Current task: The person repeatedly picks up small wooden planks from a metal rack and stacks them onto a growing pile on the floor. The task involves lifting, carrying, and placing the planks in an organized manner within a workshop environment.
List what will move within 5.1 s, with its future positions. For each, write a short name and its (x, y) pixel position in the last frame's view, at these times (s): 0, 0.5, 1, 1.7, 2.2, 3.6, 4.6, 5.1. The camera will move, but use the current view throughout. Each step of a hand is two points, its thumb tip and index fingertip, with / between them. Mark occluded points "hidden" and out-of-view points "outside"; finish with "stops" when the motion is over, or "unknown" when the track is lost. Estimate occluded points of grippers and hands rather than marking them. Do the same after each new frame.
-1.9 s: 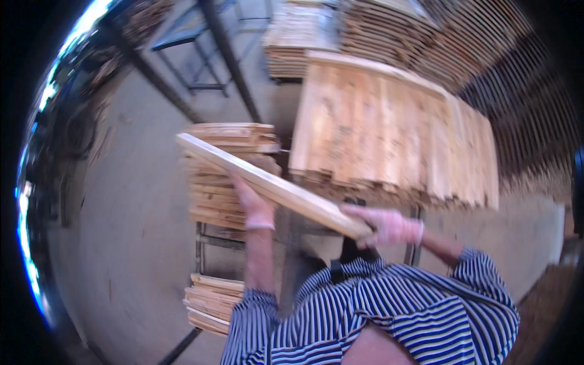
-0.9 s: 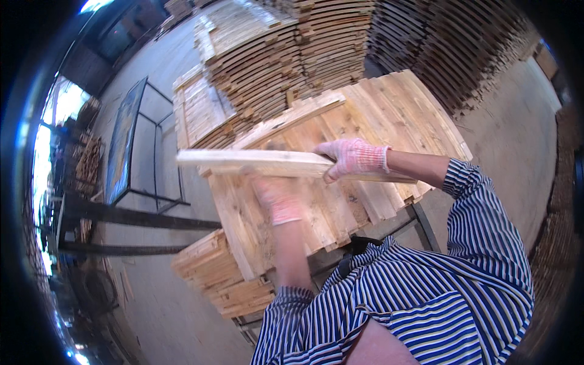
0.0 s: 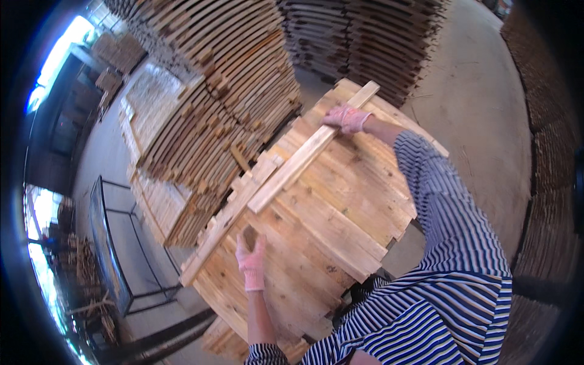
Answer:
pair of pale wooden planks: (317, 144) (317, 141) (308, 145) (298, 149) (299, 144) hidden hidden hidden
long wooden spacer plank: (228, 216) (229, 217) (231, 217) (221, 229) (219, 209) stops
left hand: (258, 238)/(245, 229) (218, 249)/(210, 229) (218, 249)/(209, 232) (213, 235)/(215, 227) (236, 286)/(210, 290) (344, 363)/(349, 364) (356, 361)/(366, 362) (355, 363)/(360, 356)
right hand: (340, 136)/(323, 129) (313, 157)/(296, 148) (313, 150)/(297, 146) (312, 140)/(299, 140) (314, 137)/(296, 127) (358, 345)/(350, 340) (343, 364)/(342, 355) outside/(332, 364)

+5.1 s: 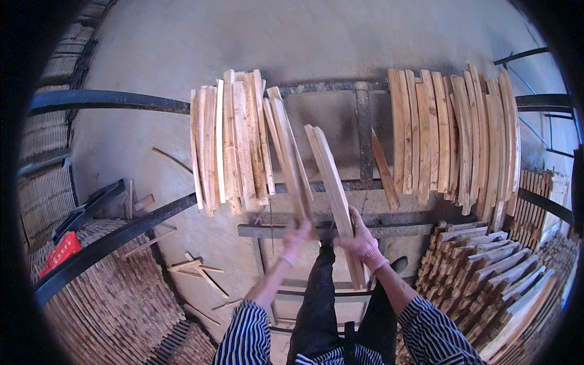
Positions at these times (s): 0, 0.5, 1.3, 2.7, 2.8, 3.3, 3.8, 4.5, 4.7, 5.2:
pair of knotty wooden planks: (338, 203) (346, 235) hidden outside outside outside outside outside outside outside
pair of tan wooden planks: (288, 160) (326, 232) hidden hidden hidden (532, 339) (506, 333) (498, 337) (486, 345) (475, 333)
left hand: (311, 221)/(305, 219) (321, 238)/(339, 240) unknown
right hand: (336, 240)/(353, 206) (340, 264)/(349, 232) unknown

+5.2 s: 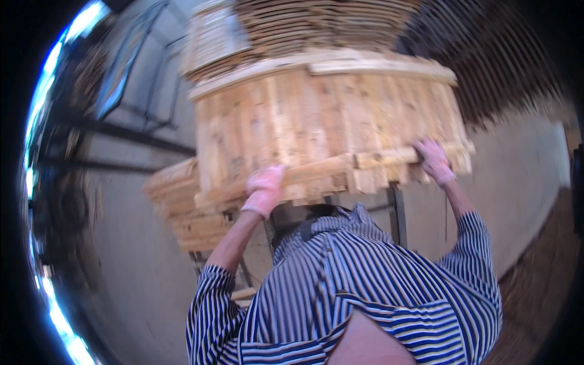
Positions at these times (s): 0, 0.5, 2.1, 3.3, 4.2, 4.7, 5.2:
pair of tan wooden planks: (274, 181) (270, 169) hidden hidden hidden (255, 179) (255, 179)
bundle of curved wooden planks: hidden (216, 319) (226, 321) (223, 314) (219, 313) (179, 288) (314, 169)
left hand: (277, 181)/(279, 173) (290, 155)/(288, 146) (257, 313)/(266, 311) (236, 316)/(243, 309) (259, 304)/(265, 296) (226, 291)/(218, 281) (313, 166)/(321, 153)
right hand: (423, 156)/(413, 144) (426, 157)/(416, 143) (243, 292)/(237, 282) (223, 301)/(227, 297) (248, 294)/(257, 283) (221, 279)/(223, 249) (362, 158)/(351, 145)

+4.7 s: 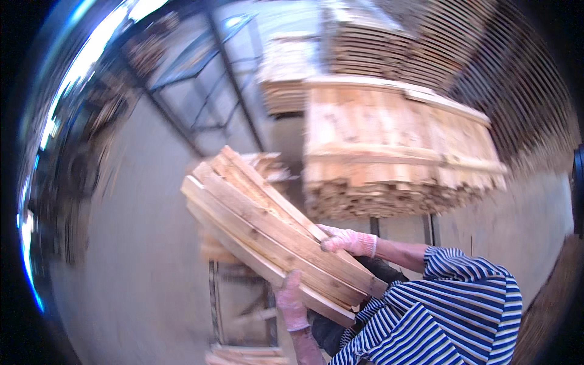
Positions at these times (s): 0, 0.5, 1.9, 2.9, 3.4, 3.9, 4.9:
bundle of curved wooden planks: (278, 235) (440, 127) hidden hidden hidden hidden (472, 135)
bundle of mixed wooden planks: hidden hidden (247, 362) (248, 349) (249, 344) (257, 342) (260, 273)
left hand: (299, 281)/(294, 266) (419, 154)/(423, 147) outside (242, 362)/outside (247, 350)/(250, 359) (252, 356)/(260, 348) (251, 309)/(259, 294)
right hand: (322, 247)/(311, 228) (453, 149)/(439, 148) (276, 313)/(265, 307) (255, 344)/(244, 342) (256, 342)/(259, 341) (260, 336)/(266, 334) (282, 275)/(270, 258)

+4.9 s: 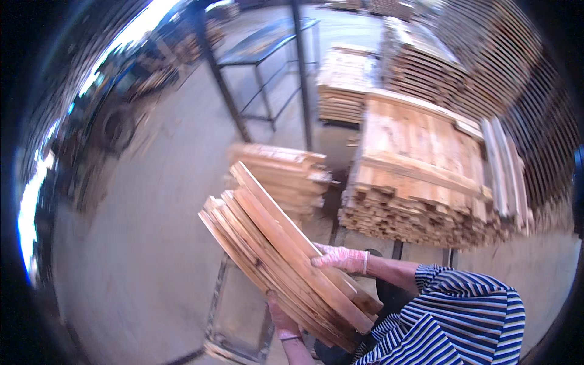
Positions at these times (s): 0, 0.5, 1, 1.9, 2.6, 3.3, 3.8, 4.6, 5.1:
bundle of mixed wooden planks: (287, 260) (473, 140) (472, 138) (455, 127) (468, 125) stops
pale flat wooden plank: hidden hidden hidden (393, 140) (386, 134) (365, 124) (376, 132) (365, 125) (363, 136)
slim straight wooden plank: hidden hidden hidden (464, 136) (508, 145) stops
brown curved wooden plank: hidden hidden hidden hidden (487, 171) (468, 150) (477, 167) (487, 161) (487, 161)
left hand: (267, 296)/(277, 282) (400, 140)/(400, 144) (430, 133)/(419, 138) (407, 144)/(375, 136) (399, 132)/(384, 134) (376, 128)/(367, 122) (387, 133)/(368, 124) (369, 142)/(353, 130) (374, 136)/(359, 127)
right hand: (314, 264)/(301, 248) (450, 147)/(430, 143) (456, 145)/(458, 151) (461, 150)/(458, 151) (495, 158)/(505, 145) (469, 142)/(466, 140) (461, 158)/(470, 143) (472, 158)/(475, 143) (476, 159)/(476, 149)

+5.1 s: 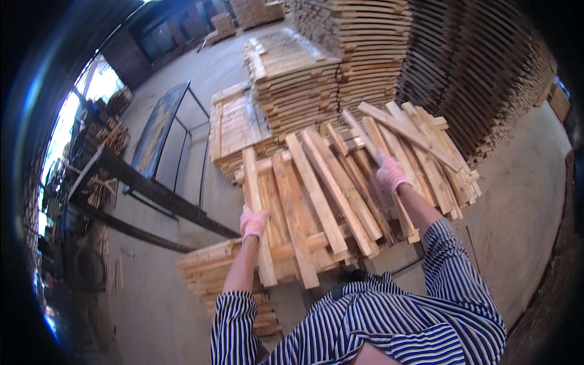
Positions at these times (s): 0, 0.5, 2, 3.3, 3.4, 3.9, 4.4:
narrow pale wooden plank: (381, 166) (304, 212) (275, 213) stops
light flat wooden plank: (317, 193) (317, 193) (298, 198) (284, 212) stops
pale curved wooden plank: (339, 193) (339, 193) (339, 193) (312, 203) (295, 211) stops
left hand: (266, 213)/(250, 208) (269, 211)/(248, 206) (262, 202)/(252, 201) (260, 202)/(250, 202) (263, 199)/(253, 198) (263, 200)/(254, 199) (258, 201)/(251, 201)
right hand: (384, 170)/(381, 154) (296, 214)/(303, 189) (294, 204)/(294, 188) (304, 191)/(307, 178) (289, 202)/(298, 191) (354, 179)/(363, 159) (342, 179)/(349, 154)

